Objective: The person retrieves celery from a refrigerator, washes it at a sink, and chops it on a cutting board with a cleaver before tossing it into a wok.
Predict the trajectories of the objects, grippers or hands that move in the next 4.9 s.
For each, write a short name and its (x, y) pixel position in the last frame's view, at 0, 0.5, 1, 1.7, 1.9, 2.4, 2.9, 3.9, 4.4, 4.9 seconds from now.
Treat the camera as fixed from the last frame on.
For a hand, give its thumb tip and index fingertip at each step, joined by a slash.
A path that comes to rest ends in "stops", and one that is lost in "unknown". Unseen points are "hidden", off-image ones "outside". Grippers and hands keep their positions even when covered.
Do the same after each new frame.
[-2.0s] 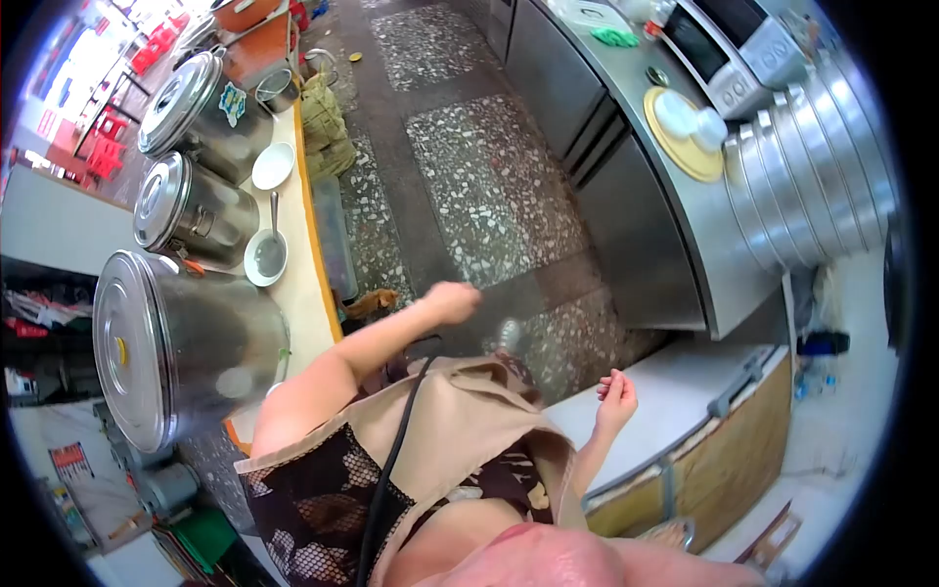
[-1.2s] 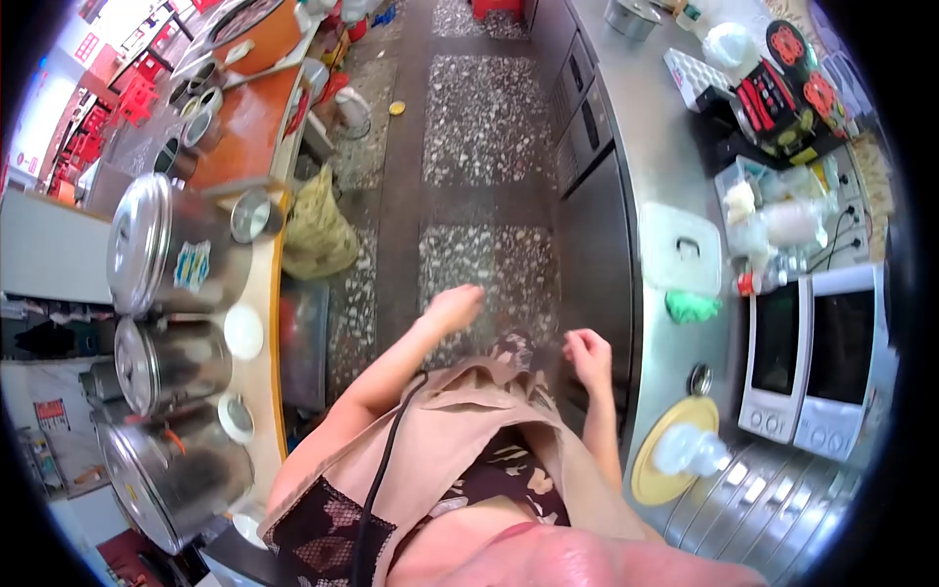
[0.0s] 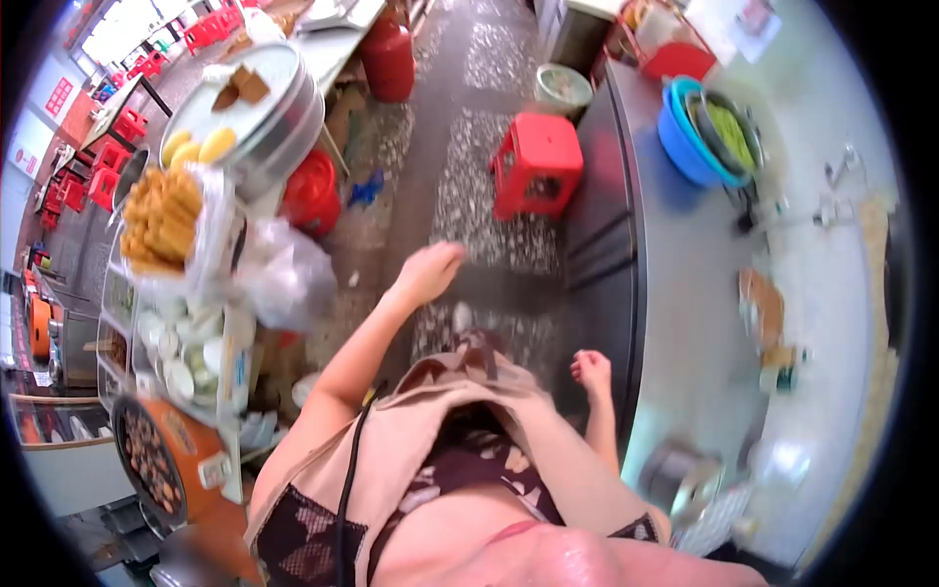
stainless steel refrigerator door: hidden (554, 14) (554, 14) (554, 14) (554, 14) (554, 14) (554, 14) (512, 4) stops
left hand: (457, 261)/(462, 253) (359, 146)/(361, 145) (379, 27)/(381, 26) (387, 29)/(389, 30) (387, 32)/(389, 33) (407, 9)/(409, 11) outside outside outside outside
right hand: (579, 345)/(575, 354) (428, 35)/(430, 37) (409, 6)/(406, 2) (390, 31)/(386, 27) (388, 29)/(385, 26) (451, 2)/(455, 1) outside outside (550, 12)/(555, 11) (573, 15)/(574, 16)

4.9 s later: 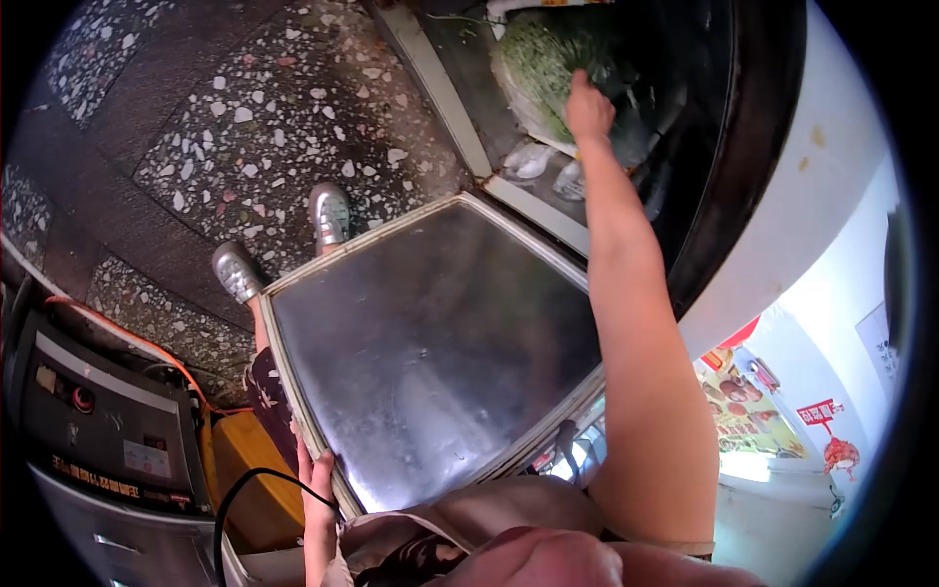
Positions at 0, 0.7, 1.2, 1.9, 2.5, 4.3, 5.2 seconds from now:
stainless steel refrigerator door: (433, 345) (428, 347) (425, 339) (478, 367) (477, 312) stops
clear plastic bag of greens: (560, 76) (561, 75) (599, 69) (582, 65) (577, 64) (589, 66) (594, 74)
bunch of green celery stalks: hidden hidden hidden hidden hidden (575, 93) (565, 57)
left hand: (323, 456)/(302, 427) (313, 444)/(285, 415) (300, 415)/(290, 406) (428, 120)/(432, 96) (505, 64)/(525, 18) (685, 118)/(692, 114) unknown
right hand: (578, 90)/(578, 79) (580, 105)/(585, 94) (516, 406)/(606, 385) (535, 428)/(554, 442) (514, 340)/(534, 351) (603, 106)/(644, 128) unknown

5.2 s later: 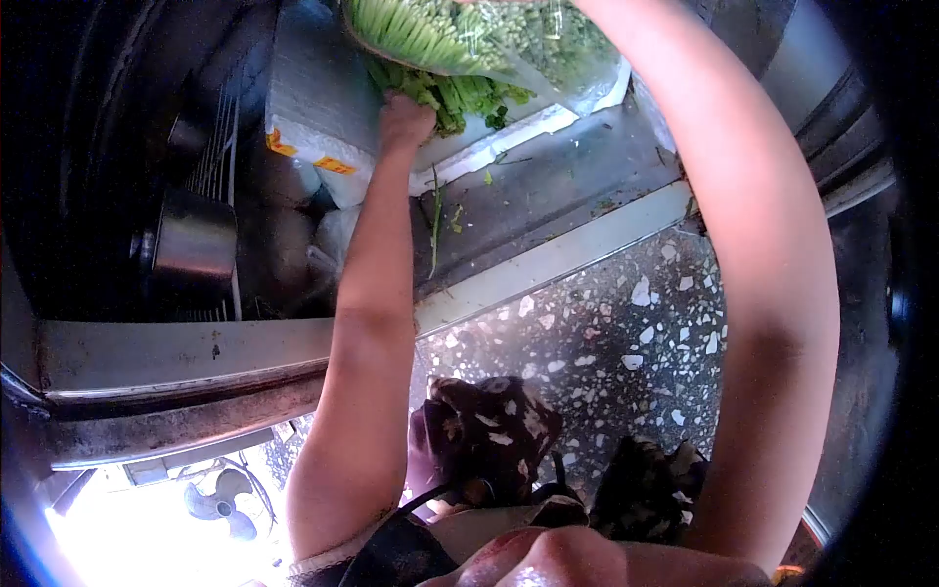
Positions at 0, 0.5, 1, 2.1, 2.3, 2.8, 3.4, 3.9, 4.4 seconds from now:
clear plastic bag of greens: (463, 36) (470, 29) (402, 118) (417, 83) stops
bunch of green celery stalks: (426, 114) (418, 113) (518, 305) (665, 294) (653, 282) (645, 281) (674, 115) (588, 207) (805, 254)
pale leafy celery heart: hidden hidden hidden (665, 273) (654, 262) (651, 277) (672, 99) (609, 190) (687, 168)

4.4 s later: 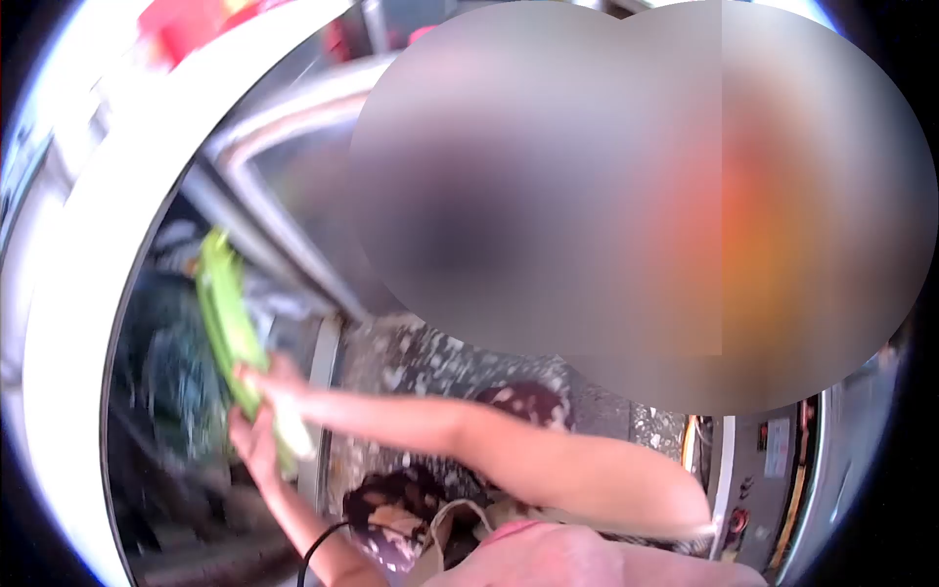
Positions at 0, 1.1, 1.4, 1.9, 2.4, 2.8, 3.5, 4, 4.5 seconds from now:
bunch of green celery stalks: (242, 352) (238, 362) (203, 423) (267, 390) (233, 442) (216, 503) (272, 388) (281, 395) (239, 398)
pale leafy celery heart: (249, 352) (272, 362) (290, 367) (289, 378) (302, 347) (312, 365) (279, 359) (275, 361) (287, 345)
left hand: (263, 403)/(251, 394) (280, 418)/(258, 418) (271, 448)/(251, 447) (315, 421)/(307, 415) (288, 435)/(289, 439) (255, 482)/(249, 478) (318, 412)/(305, 398) (324, 413)/(303, 402) (301, 416)/(281, 406)
right hand: (236, 369)/(242, 359) (253, 359)/(258, 366) (270, 359)/(279, 373) (270, 382)/(280, 385) (287, 351)/(297, 360) (294, 356)/(298, 372) (279, 370)/(287, 373) (281, 369)/(284, 363) (278, 366)/(295, 369)

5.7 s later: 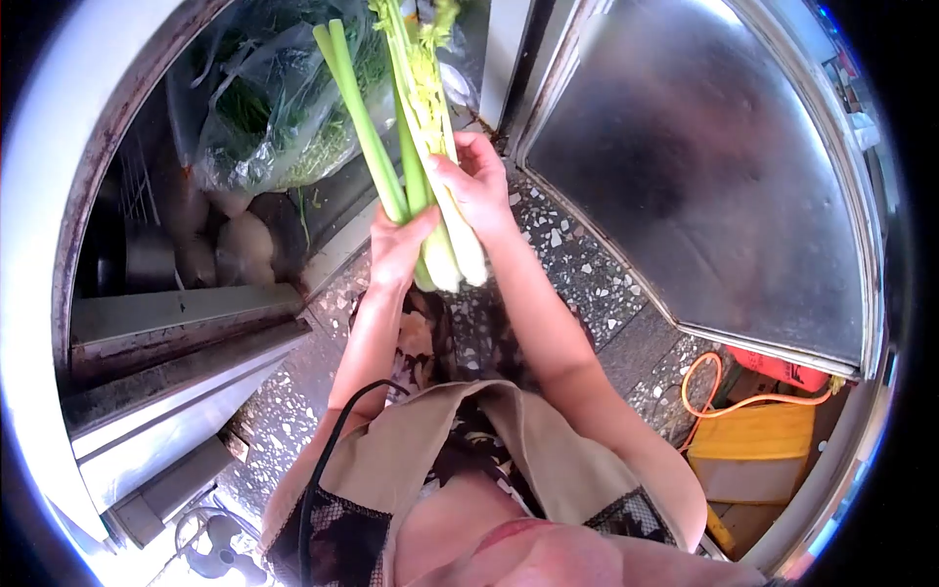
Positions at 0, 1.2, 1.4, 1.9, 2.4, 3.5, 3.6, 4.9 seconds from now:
stainless steel refrigerator door: (712, 183) (712, 183) (712, 183) (712, 183) (785, 183) hidden hidden hidden
bunch of green celery stalks: (389, 169) (374, 163) (361, 175) (315, 197) (490, 204) hidden hidden hidden
pale leafy celery heart: (440, 147) (466, 154) (458, 146) (377, 28) hidden hidden hidden hidden
left hand: (433, 209)/(421, 185) (401, 209)/(410, 184) (389, 213)/(396, 194) (383, 255)/(371, 228) (446, 336)/(428, 292) unknown
right hand: (433, 157)/(445, 138) (462, 149)/(440, 147) (455, 162)/(432, 147) outside unknown

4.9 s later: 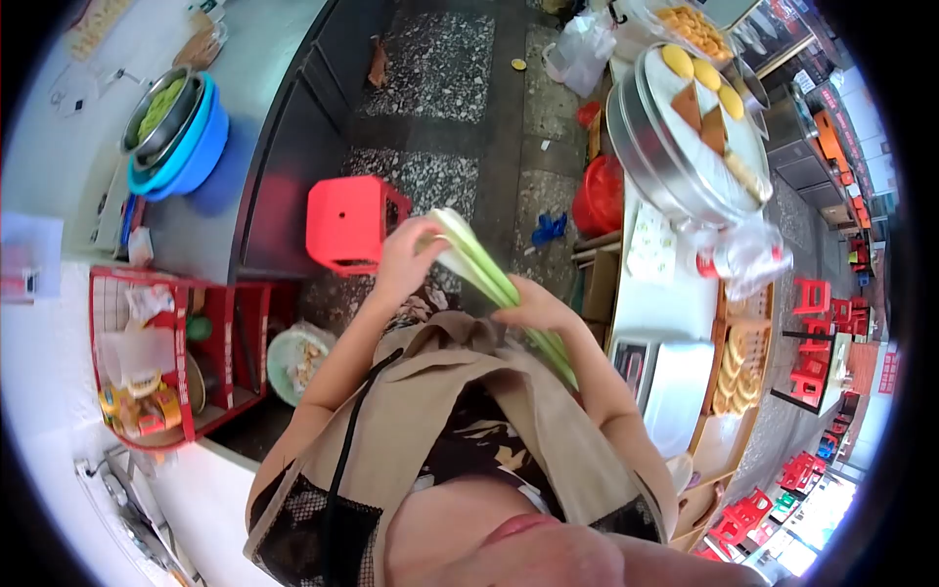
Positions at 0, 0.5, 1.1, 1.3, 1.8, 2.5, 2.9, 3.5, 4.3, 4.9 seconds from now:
bunch of green celery stalks: (502, 291) (497, 32) outside outside outside outside outside outside outside outside
left hand: (445, 244)/(438, 233) (447, 7)/(447, 8) outside outside outside outside outside outside outside outside
right hand: (496, 316)/(497, 293) (499, 52)/(502, 54) outside outside outside outside outside outside outside outside

